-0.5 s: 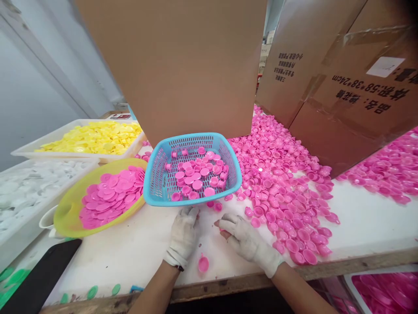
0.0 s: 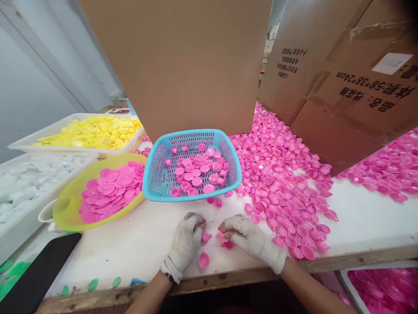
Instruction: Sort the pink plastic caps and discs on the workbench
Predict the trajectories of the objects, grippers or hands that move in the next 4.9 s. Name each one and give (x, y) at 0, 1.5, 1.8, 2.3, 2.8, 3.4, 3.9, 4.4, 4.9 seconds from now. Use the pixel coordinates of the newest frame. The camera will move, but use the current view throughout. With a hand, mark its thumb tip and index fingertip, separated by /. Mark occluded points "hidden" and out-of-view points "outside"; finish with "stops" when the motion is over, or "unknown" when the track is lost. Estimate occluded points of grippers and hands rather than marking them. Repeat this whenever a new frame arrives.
pink plastic cap: (204, 260) (204, 260) (204, 260) (204, 260) (204, 260) (204, 260) (207, 254) (213, 255) (231, 248)
pink plastic cap: hidden (238, 235) (244, 237) (246, 256) stops
left hand: (200, 227)/(206, 227) (220, 230)/(222, 229) (221, 239)/(225, 234) (221, 255)/(224, 259) (211, 245)/(215, 249) (224, 223)/(229, 220) (206, 252)/(207, 256) (200, 240)/(200, 244) (199, 240)/(200, 242)
right hand: (227, 232)/(222, 235) (239, 237)/(232, 234) (242, 240)/(237, 235) (236, 229)/(230, 227) (241, 226)/(242, 231) (260, 231)/(256, 235) (261, 253)/(246, 250) (257, 243)/(249, 240) (267, 247)/(265, 252)

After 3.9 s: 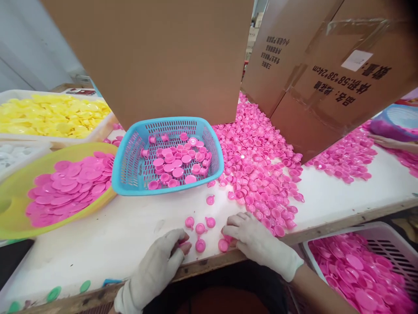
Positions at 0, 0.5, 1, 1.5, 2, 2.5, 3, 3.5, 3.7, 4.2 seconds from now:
pink plastic cap: hidden hidden hidden hidden hidden (241, 223) (241, 226) (234, 242) stops
left hand: (186, 244)/(187, 248) (180, 233)/(180, 237) (179, 234)/(180, 235) (209, 225)/(209, 220) (208, 216)/(215, 204) (207, 213)/(214, 203) (231, 220)/(232, 218) (211, 204)/(210, 212) (193, 202)/(196, 203) (187, 214)/(195, 204)
right hand: (240, 238)/(226, 237) (237, 229)/(229, 227) (245, 232)/(243, 237) (231, 210)/(223, 208) (223, 218)/(222, 217) (227, 192)/(222, 196) (249, 225)/(246, 231) (251, 232)/(242, 234) (249, 217)/(237, 211) (252, 211)/(245, 206)

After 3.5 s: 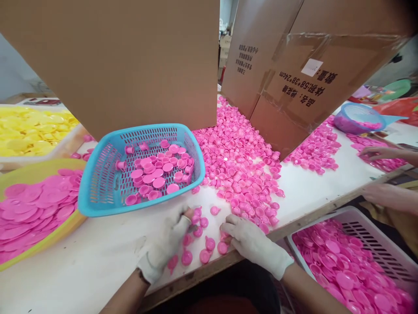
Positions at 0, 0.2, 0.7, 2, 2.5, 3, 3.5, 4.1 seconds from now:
left hand: (193, 214)/(193, 223) (173, 215)/(178, 215) (170, 227)/(178, 216) (204, 197)/(213, 192) (194, 206)/(199, 197) (156, 228)/(164, 216) (182, 213)/(190, 213) (175, 212)/(180, 212)
right hand: (237, 236)/(228, 239) (234, 222)/(221, 216) (237, 214)/(231, 210) (227, 203)/(222, 203) (224, 197)/(219, 199) (221, 205)/(212, 201) (211, 207)/(206, 209) (212, 204)/(214, 206)

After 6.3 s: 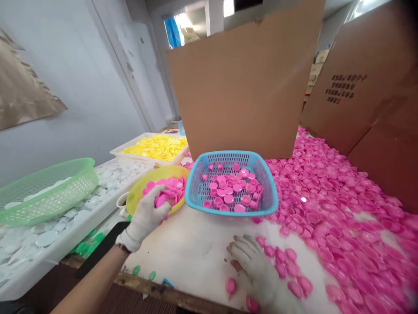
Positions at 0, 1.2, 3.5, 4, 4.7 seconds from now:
pink plastic cap: (231, 286) (233, 267) hidden hidden hidden
pink plastic cap: (253, 304) (253, 304) (237, 279) (232, 277) hidden
right hand: (238, 261)/(227, 255) (242, 247)/(239, 250) (228, 250)/(227, 253) (233, 271)/(231, 272) (233, 267)/(230, 267)

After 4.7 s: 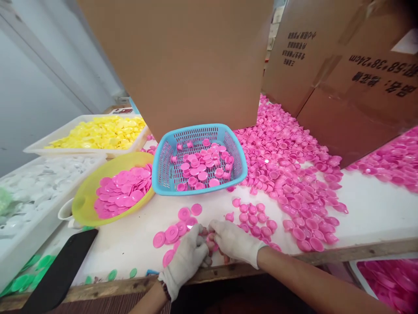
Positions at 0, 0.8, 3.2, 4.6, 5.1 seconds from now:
left hand: (209, 241)/(209, 239) (206, 250)/(211, 236) (200, 238)/(202, 234) (220, 240)/(218, 236) (235, 217)/(240, 209)
right hand: (213, 238)/(210, 239) (200, 214)/(193, 213) (200, 214)/(200, 215) (225, 236)/(222, 237) (234, 193)/(232, 191)

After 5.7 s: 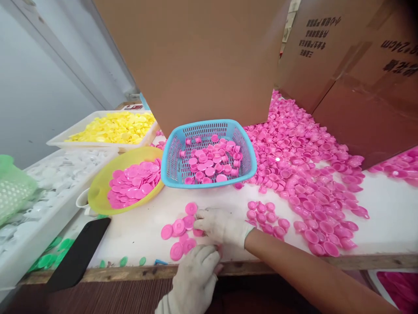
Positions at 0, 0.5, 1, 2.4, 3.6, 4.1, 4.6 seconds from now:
pink plastic disc: (198, 230) (216, 229) (220, 236) hidden hidden hidden hidden
pink plastic disc: hidden (225, 229) (223, 221) (224, 224) (223, 237) (226, 237) hidden
left hand: (214, 262)/(222, 257) (215, 243)/(218, 244) (222, 238)/(218, 240) (224, 252)/(233, 247) (223, 245)/(219, 237) (216, 227)/(216, 227) unknown
right hand: (204, 231)/(202, 234) (229, 228)/(229, 235) (221, 237)/(222, 237) (230, 223)/(225, 226) (221, 237)/(221, 236) (228, 227)/(225, 228) (214, 211)/(204, 210)

